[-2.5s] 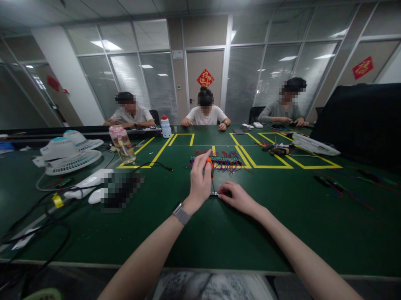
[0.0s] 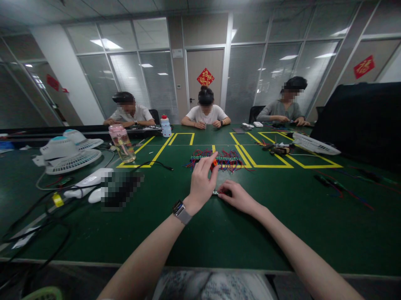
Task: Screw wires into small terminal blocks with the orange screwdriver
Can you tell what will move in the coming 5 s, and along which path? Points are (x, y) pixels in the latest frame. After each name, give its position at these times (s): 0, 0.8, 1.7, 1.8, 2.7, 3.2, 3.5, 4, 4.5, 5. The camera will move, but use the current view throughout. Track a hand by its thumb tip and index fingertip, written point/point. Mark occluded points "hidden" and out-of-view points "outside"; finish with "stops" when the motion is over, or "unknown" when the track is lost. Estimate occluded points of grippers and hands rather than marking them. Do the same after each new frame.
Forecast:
left hand: (217, 167)/(219, 154) (211, 164)/(216, 151) (213, 163)/(215, 151) (216, 164)/(215, 153) (210, 161)/(211, 151) (208, 161)/(212, 149) (212, 161)/(213, 153) (209, 161)/(211, 149) (211, 161)/(212, 152) (214, 163)/(214, 155)

